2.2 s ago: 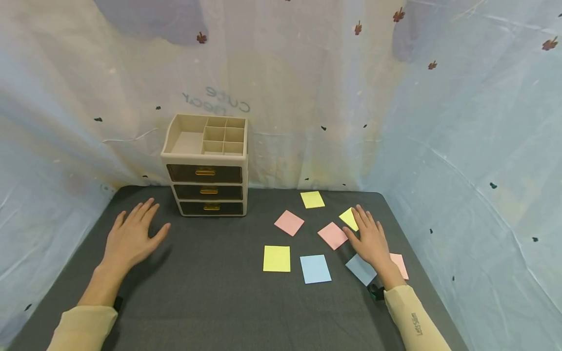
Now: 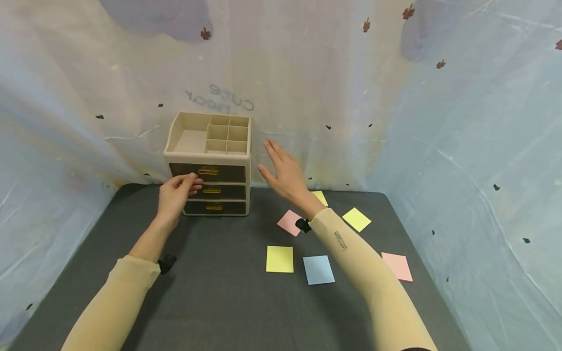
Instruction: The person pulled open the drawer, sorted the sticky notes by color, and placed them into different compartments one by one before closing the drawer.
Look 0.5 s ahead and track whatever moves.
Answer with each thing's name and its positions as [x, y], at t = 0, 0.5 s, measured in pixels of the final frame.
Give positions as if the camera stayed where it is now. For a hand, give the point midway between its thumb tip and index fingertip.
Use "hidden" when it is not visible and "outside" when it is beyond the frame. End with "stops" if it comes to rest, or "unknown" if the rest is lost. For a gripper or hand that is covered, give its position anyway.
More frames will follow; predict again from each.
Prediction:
right hand: [257, 153] [246, 144]

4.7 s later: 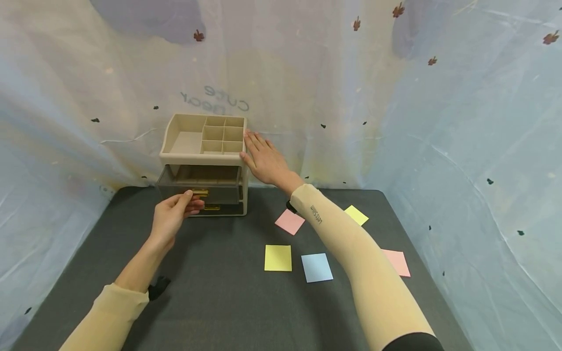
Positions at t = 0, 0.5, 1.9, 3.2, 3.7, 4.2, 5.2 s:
left hand: [191, 195] [190, 202] [190, 212] [176, 218] [143, 212] [139, 177] [158, 144]

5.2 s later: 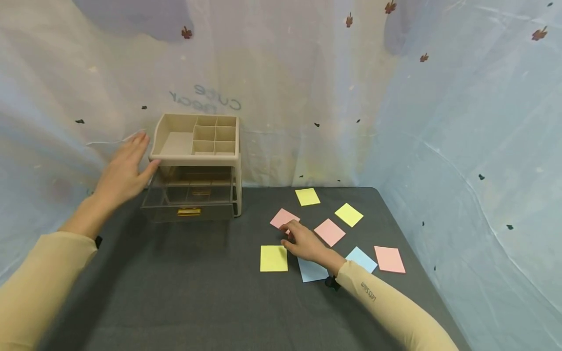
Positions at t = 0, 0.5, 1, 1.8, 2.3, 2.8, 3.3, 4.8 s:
yellow sticky note pad: [273, 258] [273, 258] [274, 258] [274, 258] [274, 258] [274, 258] [276, 257] [270, 230]
right hand: [277, 237] [275, 249] [274, 254] [274, 254] [274, 255] [274, 252] [277, 247] [276, 221]

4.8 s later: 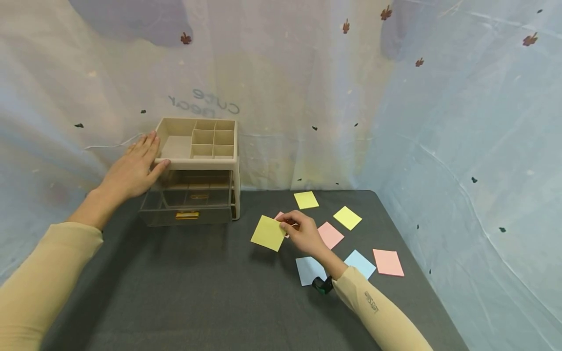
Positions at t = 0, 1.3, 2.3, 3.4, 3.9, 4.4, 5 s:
yellow sticky note pad: [269, 233] [261, 197] [236, 180] [200, 186] [186, 191] [177, 196] [176, 203]
right hand: [275, 224] [270, 189] [246, 170] [206, 176] [190, 179] [180, 185] [175, 192]

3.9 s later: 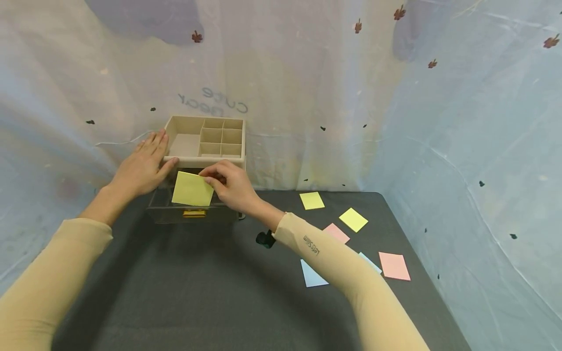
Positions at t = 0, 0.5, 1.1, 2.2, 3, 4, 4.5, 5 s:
yellow sticky note pad: [193, 189] [185, 194] [183, 201] [182, 204] stops
right hand: [198, 178] [187, 183] [182, 190] [181, 190] [188, 196] [182, 188] [182, 184] [194, 180]

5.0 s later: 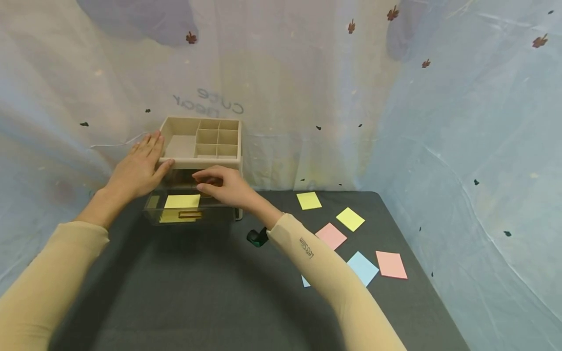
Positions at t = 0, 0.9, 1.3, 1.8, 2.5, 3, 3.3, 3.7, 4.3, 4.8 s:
right hand: [190, 181] [236, 174] [267, 177] [300, 182] [320, 189] [319, 192] [318, 195] [315, 199] [313, 202] [312, 203]

